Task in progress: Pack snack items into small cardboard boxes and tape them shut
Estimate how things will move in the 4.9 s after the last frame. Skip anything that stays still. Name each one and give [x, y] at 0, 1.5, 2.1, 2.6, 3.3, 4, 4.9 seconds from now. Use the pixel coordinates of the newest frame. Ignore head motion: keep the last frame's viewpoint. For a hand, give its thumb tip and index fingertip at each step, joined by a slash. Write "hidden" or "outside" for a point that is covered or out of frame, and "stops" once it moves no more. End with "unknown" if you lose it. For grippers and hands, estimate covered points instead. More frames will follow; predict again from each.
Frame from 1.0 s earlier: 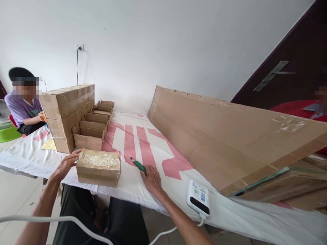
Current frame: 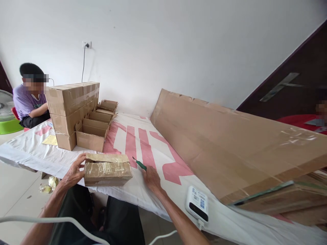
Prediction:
green utility knife: [141, 165] [111, 161] [115, 160] [130, 159] [137, 158] [141, 165] [153, 175]
left hand: [92, 169]/[94, 160] [90, 173]/[95, 162] [90, 172]/[95, 161] [90, 172]/[95, 161] [91, 173]/[96, 159] [93, 175]/[92, 150] [94, 178]/[93, 148]
right hand: [144, 169]/[143, 171] [112, 160]/[114, 167] [116, 158]/[122, 164] [133, 157]/[134, 164] [141, 158]/[141, 163] [143, 169]/[141, 167] [126, 155]/[123, 151]

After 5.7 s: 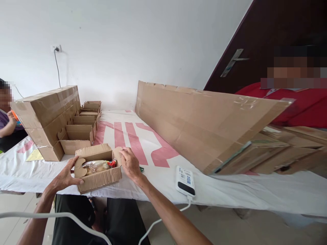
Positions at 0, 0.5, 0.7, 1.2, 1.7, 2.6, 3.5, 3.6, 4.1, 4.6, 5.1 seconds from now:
red and clear rice cracker packet: [99, 166] [99, 166] [99, 166] [99, 166] [96, 168] [94, 168] [94, 166] [94, 164] [97, 143] stops
left hand: [84, 179]/[81, 155] [82, 178]/[82, 156] [84, 176]/[83, 156] [83, 165]/[83, 154] [79, 171]/[78, 163] [85, 182]/[83, 155] [85, 180]/[79, 154] [85, 180]/[80, 154] [84, 180]/[82, 152] [82, 153]/[82, 144] [83, 152]/[80, 148]
right hand: [122, 155]/[116, 151] [118, 158]/[115, 158] [114, 158]/[113, 158] [109, 162]/[109, 160] [109, 168]/[112, 169] [107, 162]/[107, 166] [108, 160]/[111, 166] [107, 157]/[111, 163] [111, 133]/[124, 137] [107, 130]/[119, 132] [105, 128]/[114, 129]

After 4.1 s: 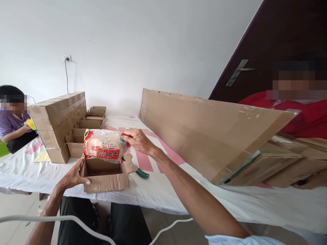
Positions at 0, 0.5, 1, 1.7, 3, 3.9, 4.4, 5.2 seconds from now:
red and clear rice cracker packet: [105, 146] [104, 146] [103, 146] [96, 134] [100, 144] [100, 140] [101, 141] [58, 124]
left hand: [91, 181]/[89, 155] [91, 154]/[91, 146] [92, 154]/[88, 149] [87, 145]/[83, 147] [94, 153]/[93, 150] [94, 149]/[93, 146] [94, 150]/[93, 147] [55, 138]/[53, 136]
right hand: [119, 136]/[131, 141] [115, 133]/[126, 136] [113, 131]/[121, 133] [113, 139]/[111, 136] [110, 145]/[107, 142] [109, 140]/[107, 138] [109, 140]/[107, 139] [111, 161]/[110, 159]

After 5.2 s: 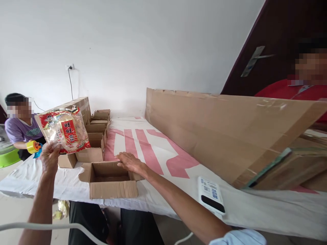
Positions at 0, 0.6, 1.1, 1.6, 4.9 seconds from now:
small taped cardboard box: [112, 180] [118, 179] [121, 177] [122, 182] [119, 180]
red and clear rice cracker packet: [64, 131] [67, 142] [75, 146] [88, 157] [89, 158]
left hand: [62, 144]/[60, 142] [60, 153]/[59, 150] [64, 155]/[65, 154] [75, 153]/[74, 157] [92, 171]/[91, 161]
right hand: [118, 164]/[117, 162] [129, 166]/[131, 169] [133, 167]/[130, 167] [132, 169]/[128, 168] unknown

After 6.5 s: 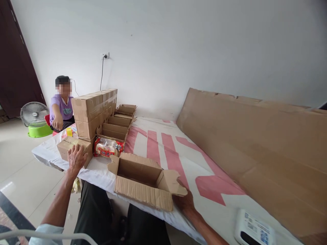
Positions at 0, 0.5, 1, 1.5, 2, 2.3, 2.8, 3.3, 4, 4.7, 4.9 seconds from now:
small taped cardboard box: [143, 180] [141, 174] stops
red and clear rice cracker packet: [109, 148] [109, 148] [108, 140] [107, 142] [106, 142] [107, 142] [106, 141] [107, 141] [107, 141] stops
left hand: [85, 153]/[84, 148] [88, 152]/[88, 146] [104, 153]/[105, 143] [103, 152]/[103, 143] [102, 153]/[102, 144] [103, 153]/[102, 144] [102, 153]/[102, 144] [103, 154]/[102, 144] [103, 154]/[102, 144] [101, 152]/[103, 142] [105, 150]/[104, 139]
right hand: [170, 186]/[169, 181] [170, 177]/[170, 179] [177, 171]/[174, 175] [180, 168]/[176, 174] [176, 169]/[173, 174] stops

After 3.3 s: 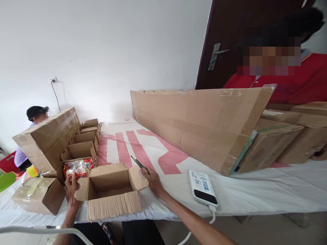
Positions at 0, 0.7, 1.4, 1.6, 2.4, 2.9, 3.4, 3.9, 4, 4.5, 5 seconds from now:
small taped cardboard box: [112, 190] [112, 190] [112, 190] [112, 190] [112, 190] [112, 190] [112, 190] [112, 190] [112, 190] [115, 191] [101, 176]
red and clear rice cracker packet: [79, 169] [79, 168] [79, 167] [81, 166] [86, 159] [88, 150] [87, 152] stops
left hand: [79, 184]/[75, 173] [79, 185]/[75, 173] [77, 183]/[75, 171] [80, 178]/[76, 167] [86, 166]/[80, 160] [89, 157]/[84, 152] [88, 158]/[85, 152] [86, 159]/[88, 153] [84, 159]/[85, 153] [107, 192]/[108, 181] [98, 193]/[100, 190]

